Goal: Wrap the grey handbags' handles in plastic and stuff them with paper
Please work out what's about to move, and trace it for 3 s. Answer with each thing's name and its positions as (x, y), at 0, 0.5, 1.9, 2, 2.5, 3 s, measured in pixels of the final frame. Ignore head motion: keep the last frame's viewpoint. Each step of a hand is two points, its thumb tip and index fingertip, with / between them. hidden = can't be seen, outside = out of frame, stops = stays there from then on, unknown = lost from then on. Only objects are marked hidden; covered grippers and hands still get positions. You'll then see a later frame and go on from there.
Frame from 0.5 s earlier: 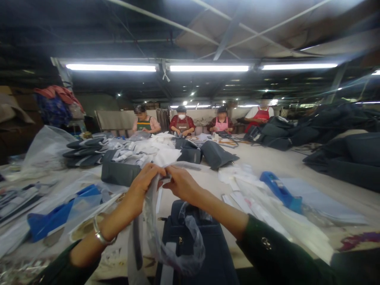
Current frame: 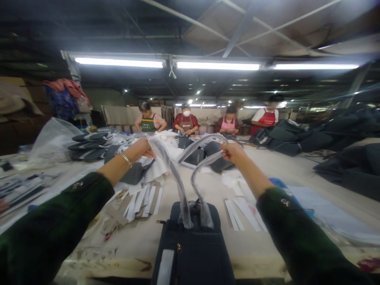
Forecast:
dark grey handbag with plastic-wrapped handles: (194, 249) (193, 244) (190, 265) (192, 269) (183, 276) (187, 276)
left hand: (159, 139)/(158, 146) (176, 173)/(174, 169) (166, 239)/(164, 223) (166, 239)/(166, 224) (163, 226)/(163, 219) (166, 224)/(168, 215)
right hand: (218, 142)/(218, 145) (213, 172)/(215, 168) (208, 229)/(208, 232) (209, 233)/(205, 236) (202, 235)/(198, 219) (208, 221)/(203, 211)

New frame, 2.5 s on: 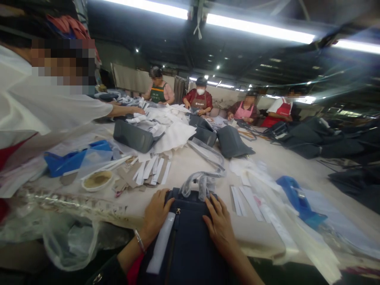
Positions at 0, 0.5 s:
right hand: (209, 213)/(206, 198) (218, 202)/(213, 192)

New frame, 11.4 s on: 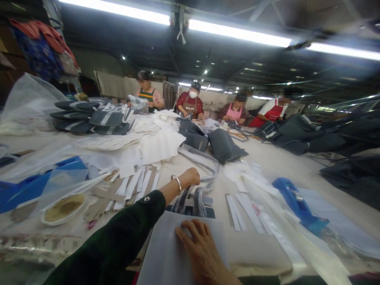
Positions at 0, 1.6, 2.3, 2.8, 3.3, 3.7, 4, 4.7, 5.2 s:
dark grey handbag with plastic-wrapped handles: (187, 241) (189, 267) (189, 273) outside outside outside outside outside outside
left hand: (207, 174)/(205, 175) (173, 184)/(174, 196) (166, 230)/(168, 223) (182, 223)/(192, 239) (172, 217)/(178, 224) (171, 253)/(177, 243) (163, 200)/(166, 196) (159, 187)/(163, 187) (162, 222)/(169, 209)
right hand: (189, 242)/(176, 230) (168, 189)/(164, 189) (191, 169)/(184, 161) (180, 169)/(170, 180) unknown

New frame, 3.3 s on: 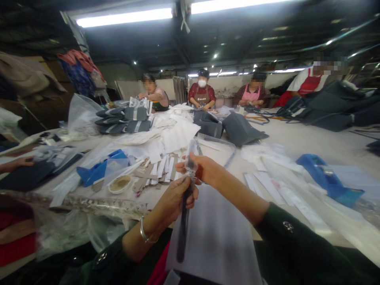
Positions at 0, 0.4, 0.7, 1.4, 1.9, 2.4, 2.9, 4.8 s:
dark grey handbag with plastic-wrapped handles: (213, 230) (216, 228) (210, 227) (213, 228) (213, 224) (210, 225) (209, 225) (207, 210)
left hand: (193, 177)/(198, 184) (195, 198)/(199, 197) (186, 166)/(187, 166) (181, 157)/(184, 159) (186, 179)/(191, 173) (181, 179)/(187, 174) (188, 189)/(190, 182) (191, 204)/(196, 193)

